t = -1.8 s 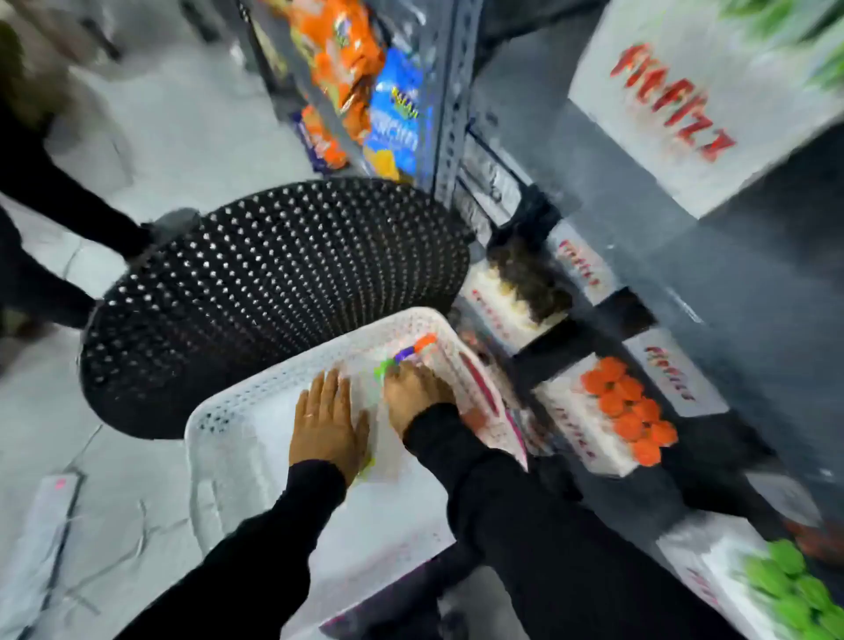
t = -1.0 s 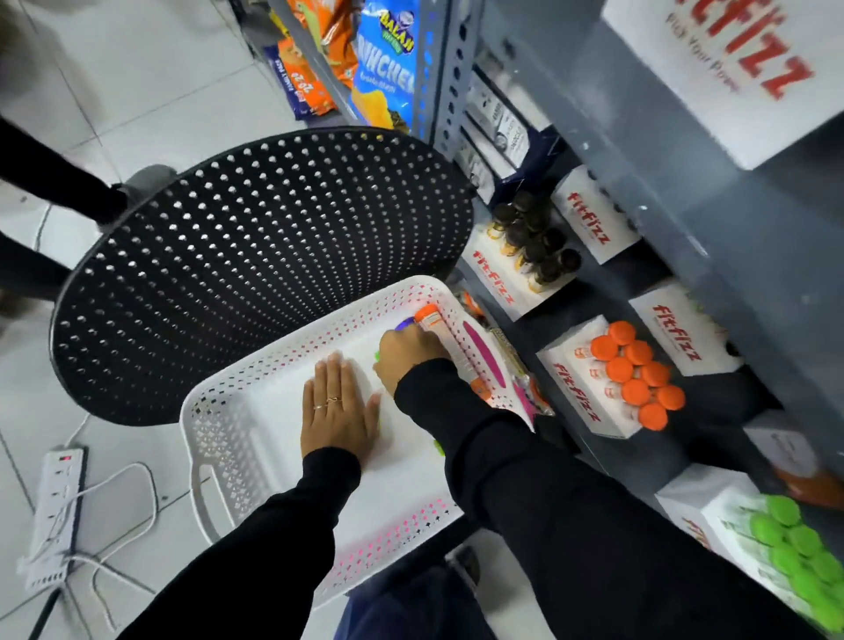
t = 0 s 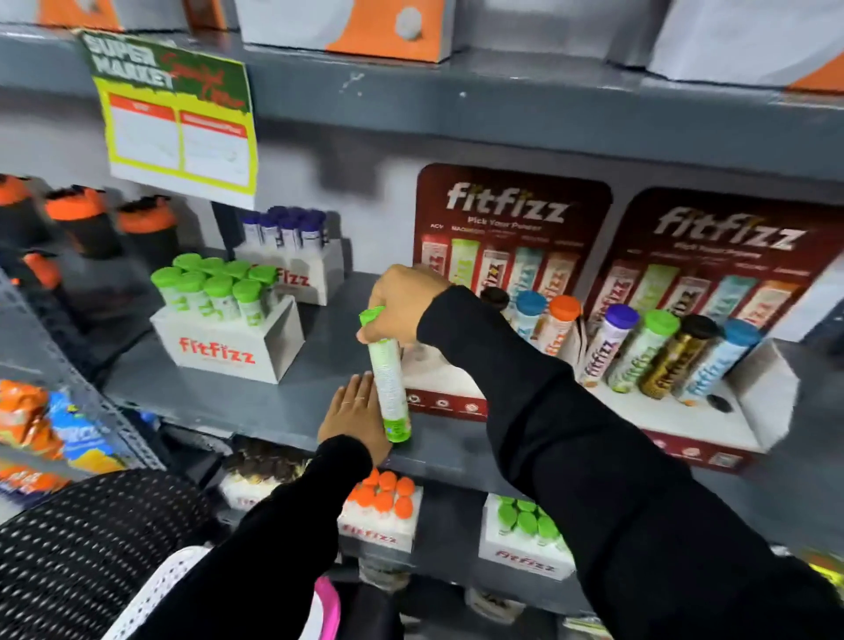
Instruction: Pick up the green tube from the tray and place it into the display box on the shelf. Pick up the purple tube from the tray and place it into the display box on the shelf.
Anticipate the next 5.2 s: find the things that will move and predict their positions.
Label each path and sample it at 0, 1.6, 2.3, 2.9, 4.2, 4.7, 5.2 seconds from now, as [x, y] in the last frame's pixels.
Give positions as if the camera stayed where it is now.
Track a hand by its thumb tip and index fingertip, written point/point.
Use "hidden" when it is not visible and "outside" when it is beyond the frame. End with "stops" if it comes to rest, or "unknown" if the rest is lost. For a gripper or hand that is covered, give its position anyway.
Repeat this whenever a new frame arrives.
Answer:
green-capped tube: [388, 375] [459, 320] [454, 324] [453, 337] stops
purple-capped tube: [231, 613] [231, 613] [231, 613] [231, 613] [257, 511] [390, 348] [406, 332]
left hand: [392, 411]/[375, 368] [399, 401]/[376, 368] [401, 399]/[377, 366] outside [204, 551]/[192, 528] [382, 396]/[362, 373] [384, 402]/[361, 372]
right hand: [358, 334]/[387, 326] [464, 266]/[464, 252] [459, 285]/[454, 266] [195, 546]/[192, 545] [173, 502]/[194, 488] [346, 292]/[369, 282] [392, 296]/[407, 300]

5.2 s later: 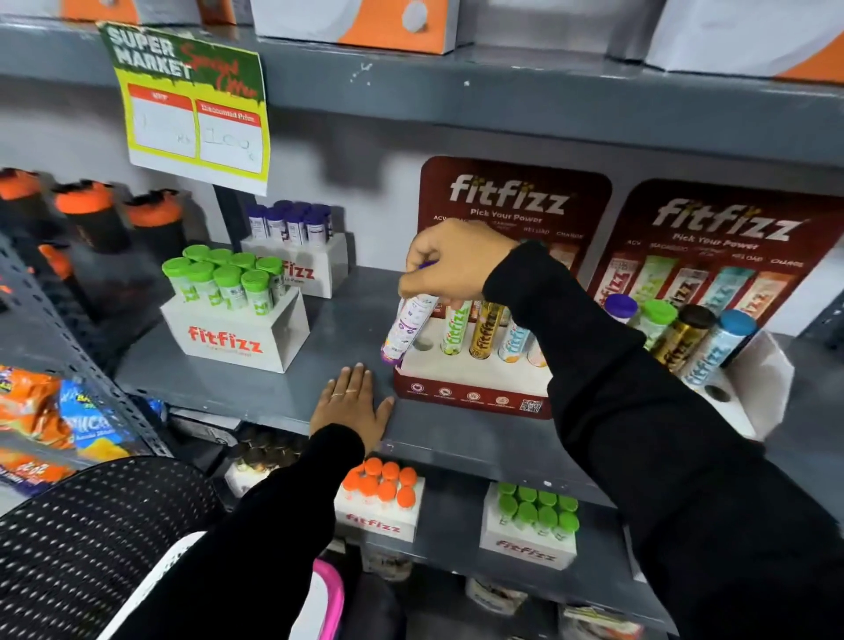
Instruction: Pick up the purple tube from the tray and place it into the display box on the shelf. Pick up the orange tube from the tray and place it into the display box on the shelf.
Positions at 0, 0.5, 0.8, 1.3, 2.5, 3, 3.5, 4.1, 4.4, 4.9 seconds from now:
purple-capped tube: [410, 321] [421, 325] [431, 310] [427, 304] hidden hidden hidden hidden hidden hidden
orange-capped tube: [219, 577] [219, 577] [219, 577] [219, 577] [219, 577] [223, 605] [194, 584] [385, 363] [440, 342] [429, 334]
left hand: [388, 392]/[365, 363] [389, 392]/[366, 363] [389, 392]/[367, 362] [387, 389]/[368, 359] outside outside outside [379, 388]/[352, 357] [402, 397]/[375, 370] [405, 398]/[379, 372]
right hand: [398, 283]/[411, 287] [412, 297]/[404, 255] [418, 276]/[426, 253] [417, 272]/[430, 256] [215, 555]/[200, 556] [223, 585]/[221, 567] [176, 570]/[180, 548] [342, 328]/[362, 313] [406, 303]/[430, 288] [419, 309]/[420, 306]

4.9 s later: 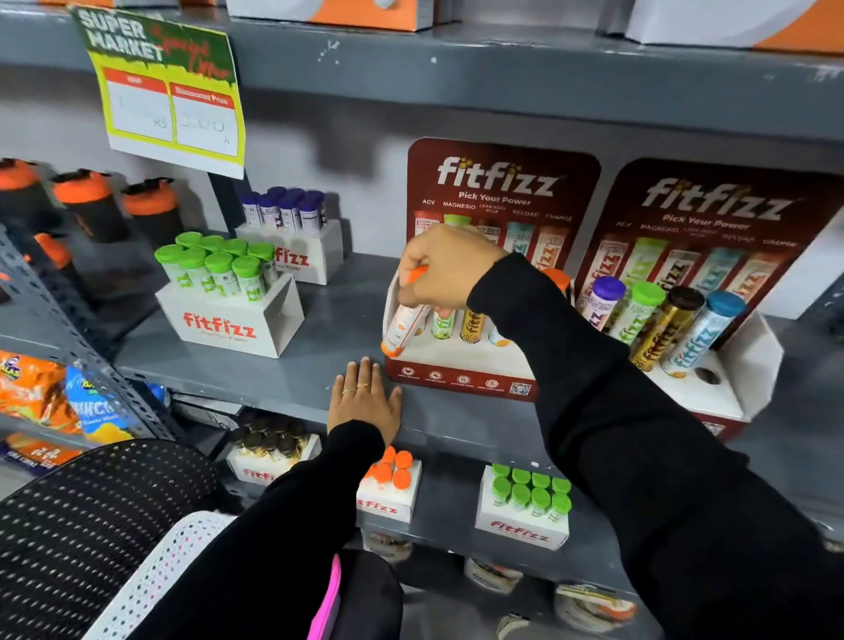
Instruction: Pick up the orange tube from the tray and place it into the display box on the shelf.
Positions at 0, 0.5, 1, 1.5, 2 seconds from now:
orange-capped tube: [407, 314] [424, 329] [481, 333] [701, 349] [748, 338]
left hand: [397, 381]/[373, 356] [397, 380]/[374, 354] [433, 417]/[418, 404] [606, 458]/[571, 441] [600, 460]/[577, 433]
right hand: [403, 291]/[405, 288] [428, 290]/[422, 280] [496, 300]/[470, 280] [721, 314]/[699, 287] [778, 284]/[774, 274]

